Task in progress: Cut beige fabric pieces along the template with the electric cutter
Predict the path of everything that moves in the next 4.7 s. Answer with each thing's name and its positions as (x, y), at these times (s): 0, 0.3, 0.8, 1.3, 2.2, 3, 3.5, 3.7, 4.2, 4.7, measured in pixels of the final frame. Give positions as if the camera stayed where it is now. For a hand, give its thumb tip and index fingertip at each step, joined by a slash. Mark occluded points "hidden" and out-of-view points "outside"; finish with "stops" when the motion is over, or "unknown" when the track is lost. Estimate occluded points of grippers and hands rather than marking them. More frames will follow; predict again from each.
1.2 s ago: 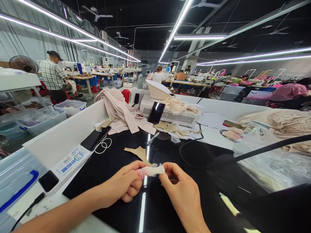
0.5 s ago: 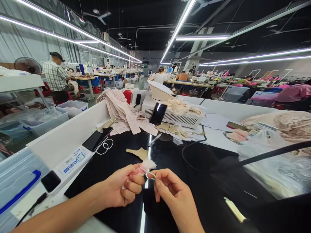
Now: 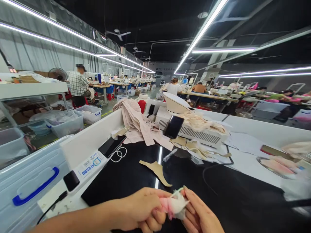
stack of white sheer fabric pieces: (175, 206) (173, 197) hidden hidden (169, 207) (160, 215) (161, 216) (160, 213) (161, 196) (163, 199)
white rubber band: (177, 193) (158, 175) (132, 151) (114, 154) stops
left hand: (165, 216)/(176, 208) (164, 199)/(175, 194) (164, 196)/(160, 190) (160, 180)/(154, 183) (153, 202)/(168, 191) (164, 187)/(163, 182) (168, 207)/(166, 192) (168, 206)/(165, 188) (163, 192)/(158, 176) (165, 193)/(159, 178)

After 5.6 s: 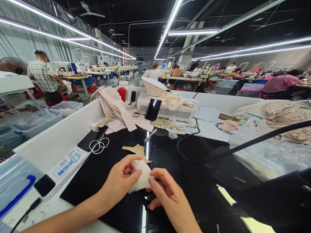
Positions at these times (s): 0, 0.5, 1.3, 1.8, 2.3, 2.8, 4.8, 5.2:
stack of white sheer fabric pieces: (140, 175) (143, 175) (140, 177) (140, 173) (133, 171) (142, 183) outside outside
left hand: (143, 172)/(142, 161) (141, 170)/(141, 160) (143, 169)/(142, 163) (146, 170)/(140, 160) (140, 159)/(134, 153) (149, 173)/(144, 162) unknown
right hand: (149, 177)/(149, 176) (153, 173)/(155, 181) (147, 190)/(140, 172) (148, 193)/(136, 180) unknown

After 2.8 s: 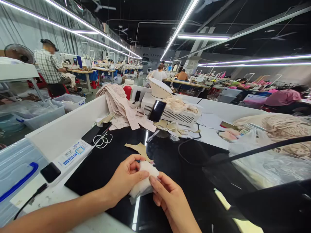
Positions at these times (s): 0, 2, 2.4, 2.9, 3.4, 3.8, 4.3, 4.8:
stack of white sheer fabric pieces: (145, 180) outside outside stops
single sheer fabric piece: hidden hidden hidden hidden outside outside (286, 225) outside
right hand: (150, 175)/(149, 178) outside outside outside outside outside outside/(308, 222) outside

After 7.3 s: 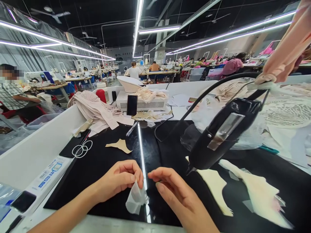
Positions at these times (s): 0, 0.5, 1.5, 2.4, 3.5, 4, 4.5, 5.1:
single sheer fabric piece: (137, 197) (137, 186) (144, 181) stops
single sheer fabric piece: hidden hidden hidden hidden (279, 182) (266, 166) (260, 162) (161, 200)
left hand: (139, 178)/(137, 182) (139, 176)/(137, 179) (132, 180)/(143, 176) (131, 187)/(139, 176) (129, 184)/(139, 178) (129, 184)/(139, 178) (130, 185)/(139, 178) (164, 206)/(165, 197)
right hand: (156, 182)/(150, 179) (149, 184)/(147, 190) (160, 194)/(151, 182) (251, 215)/(237, 207) (291, 173)/(279, 174) (268, 158)/(260, 156) (274, 155)/(270, 160) (159, 188)/(158, 199)

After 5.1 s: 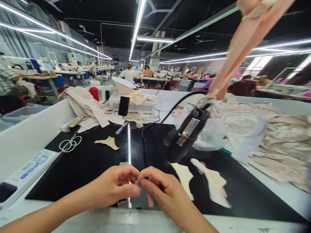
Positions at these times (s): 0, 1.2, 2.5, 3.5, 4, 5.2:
single sheer fabric piece: (140, 187) (107, 150) (109, 157) (114, 150) (114, 150) (111, 158)
left hand: (142, 190)/(144, 185) (109, 147)/(111, 151) (107, 144)/(105, 149) (104, 143)/(103, 145) (103, 142)/(103, 143) (111, 154)/(114, 155)
right hand: (140, 177)/(138, 186) (108, 153)/(108, 153) (113, 153)/(112, 159) (124, 147)/(125, 152) (125, 149)/(126, 152) (116, 157)/(113, 157)

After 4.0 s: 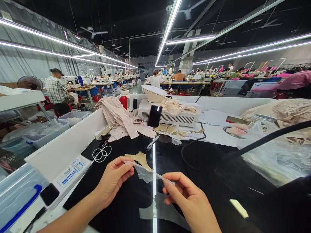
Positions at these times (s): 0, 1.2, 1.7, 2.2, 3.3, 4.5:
single sheer fabric piece: (147, 174) (145, 187) (155, 196) (157, 222) (164, 210) (163, 210)
left hand: (134, 162)/(133, 161) (145, 182)/(149, 184) (153, 191)/(151, 195) (166, 208)/(159, 217) (155, 205)/(153, 212) (155, 204)/(152, 212)
right hand: (162, 177)/(162, 180) (151, 187)/(146, 184) (159, 191)/(158, 198) unknown

